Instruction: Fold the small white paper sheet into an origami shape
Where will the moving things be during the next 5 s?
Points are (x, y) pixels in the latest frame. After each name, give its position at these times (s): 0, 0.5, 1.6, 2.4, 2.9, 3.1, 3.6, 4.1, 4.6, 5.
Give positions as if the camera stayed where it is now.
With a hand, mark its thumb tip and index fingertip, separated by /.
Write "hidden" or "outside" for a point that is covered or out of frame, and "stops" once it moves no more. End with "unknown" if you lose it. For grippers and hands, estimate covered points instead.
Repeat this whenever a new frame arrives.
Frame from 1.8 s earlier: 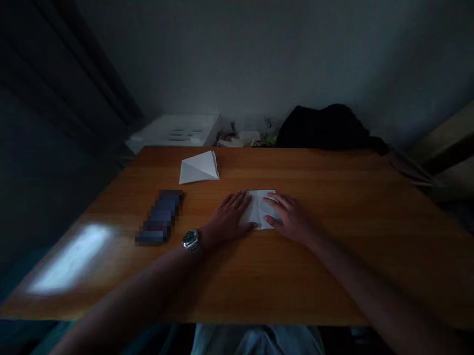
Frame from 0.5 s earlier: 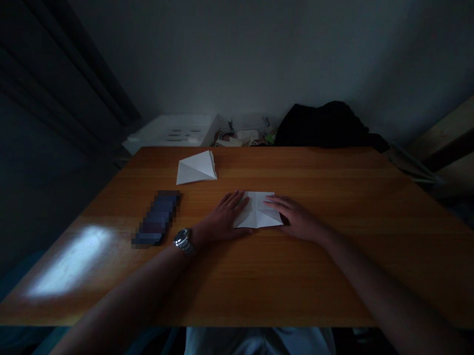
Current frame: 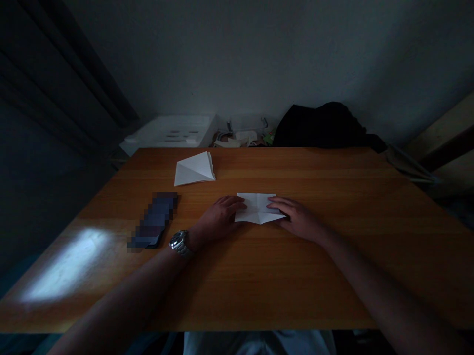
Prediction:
small white paper sheet: (258, 208) (259, 204) (259, 201) (255, 198) (255, 198) (256, 198) (257, 199) (259, 202) stops
left hand: (243, 223)/(248, 209) (242, 208)/(242, 192) (257, 234)/(263, 212) (253, 226)/(256, 208) (252, 225)/(256, 208) (252, 225)/(257, 208) (252, 226)/(257, 211) (254, 230)/(260, 214) stops
right hand: (276, 218)/(265, 208) (275, 207)/(271, 194) (274, 206)/(268, 187) (270, 217)/(262, 201) (274, 214)/(267, 204) (275, 214)/(267, 203) (276, 213)/(270, 207) (278, 207)/(273, 205) (281, 205)/(274, 202) (278, 202)/(274, 200)

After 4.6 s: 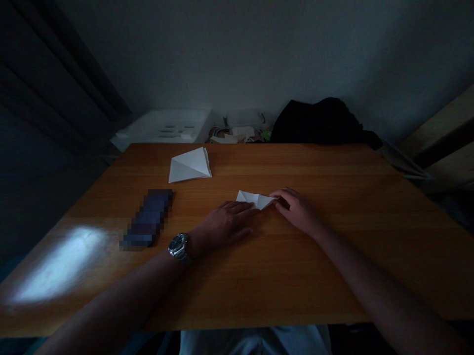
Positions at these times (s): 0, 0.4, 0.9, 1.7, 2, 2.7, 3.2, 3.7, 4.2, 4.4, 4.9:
left hand: (253, 232)/(259, 212) (252, 231)/(259, 212) (253, 230)/(258, 213) (252, 226)/(256, 208) (252, 228)/(255, 208) (251, 227)/(258, 210) (250, 227)/(256, 209) (248, 222)/(254, 212) (247, 217)/(251, 214) (246, 215)/(249, 211) (244, 205)/(247, 203)
right hand: (277, 202)/(269, 199) (274, 200)/(270, 198) (272, 199)/(269, 200) (266, 225)/(257, 204) (267, 222)/(257, 204) (271, 214)/(263, 196) (270, 214)/(263, 197) (271, 211)/(264, 207) (271, 209)/(265, 210) (272, 209)/(266, 210) (266, 208)/(263, 196)

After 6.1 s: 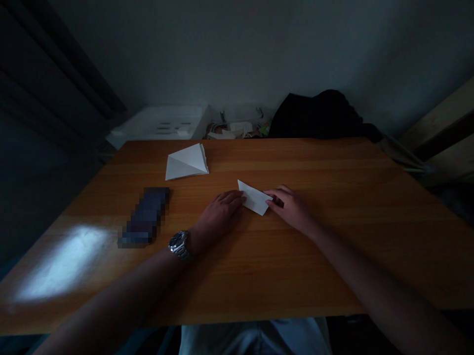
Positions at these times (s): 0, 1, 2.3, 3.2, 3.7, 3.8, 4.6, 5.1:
left hand: (243, 210)/(248, 200) (247, 219)/(253, 210) (253, 228)/(261, 214) (249, 222)/(256, 205) (249, 222)/(256, 207) (249, 222)/(257, 208) (250, 222)/(256, 207) (249, 219)/(253, 202)
right hand: (268, 200)/(262, 194) (272, 203)/(267, 202) (266, 199)/(264, 197) (265, 220)/(255, 201) (266, 214)/(257, 197) (269, 209)/(261, 191) (269, 206)/(262, 188) (270, 207)/(264, 199)

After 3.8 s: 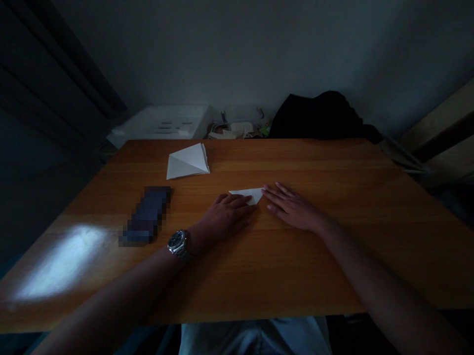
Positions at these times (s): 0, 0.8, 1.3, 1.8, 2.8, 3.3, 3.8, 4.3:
small white paper sheet: (251, 195) (252, 194) (251, 193) (253, 195) (254, 205) stops
left hand: (250, 222)/(257, 207) (250, 222)/(256, 207) (249, 219)/(253, 202) (246, 212)/(250, 199) (246, 215)/(251, 203) (247, 215)/(252, 204) (246, 210)/(250, 204) (243, 207)/(244, 207)
right hand: (269, 209)/(261, 191) (269, 206)/(262, 188) (271, 207)/(265, 199) (266, 219)/(257, 207) (268, 212)/(257, 210) (266, 210)/(258, 209) (267, 206)/(261, 207) (266, 207)/(261, 205)

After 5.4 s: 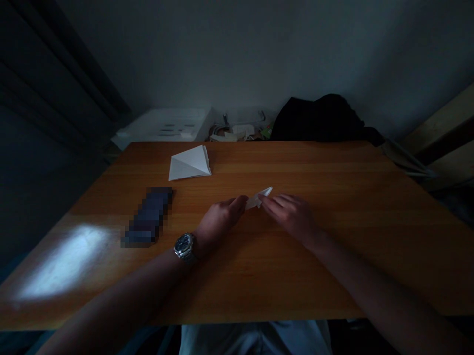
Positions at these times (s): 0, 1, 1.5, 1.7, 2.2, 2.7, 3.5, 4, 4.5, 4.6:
small white paper sheet: (257, 199) (255, 201) (254, 203) (253, 204) (248, 210) stops
left hand: (244, 207)/(247, 204) (252, 211)/(252, 209) (246, 208)/(245, 208) (247, 209)/(245, 209) (247, 209)/(252, 203) (241, 206)/(249, 203) (245, 203)/(251, 199) (235, 190)/(251, 198) (245, 200)/(245, 199) (245, 201)/(245, 198)
right hand: (268, 206)/(259, 198) (262, 213)/(254, 212) (261, 214)/(254, 214) (260, 214)/(253, 215) (260, 215)/(252, 215) (262, 214)/(253, 213) (266, 213)/(255, 210) (267, 212)/(258, 211) (264, 214)/(254, 212) (266, 213)/(257, 216)

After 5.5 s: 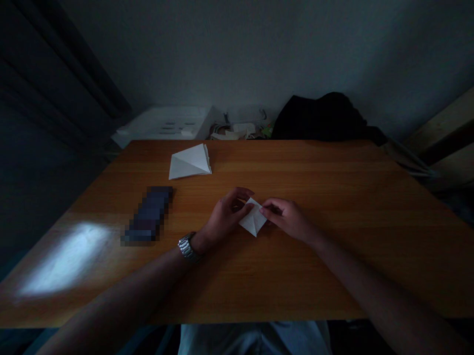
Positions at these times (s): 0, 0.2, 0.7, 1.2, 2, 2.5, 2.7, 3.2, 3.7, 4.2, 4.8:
small white paper sheet: (253, 217) (254, 220) (256, 225) (254, 221) (257, 211) (256, 210) (256, 208) (256, 204) (256, 204) (256, 202) (262, 205)
left hand: (252, 205)/(252, 196) (252, 203)/(251, 205) (256, 206)/(252, 209) (252, 203)/(250, 206) (251, 204)/(248, 205) (251, 203)/(247, 207) (250, 202)/(246, 205) (249, 201)/(245, 203) (247, 198)/(245, 199) (247, 200)/(243, 201) (254, 220)/(261, 211)
right hand: (260, 211)/(260, 214) (261, 211)/(262, 215) (260, 211)/(262, 216) (261, 211)/(261, 216) (267, 204)/(265, 209) (267, 203)/(266, 208) (266, 203)/(266, 207) (260, 214)/(259, 209) (262, 211)/(261, 211) (265, 206)/(266, 210) (270, 203)/(264, 202)

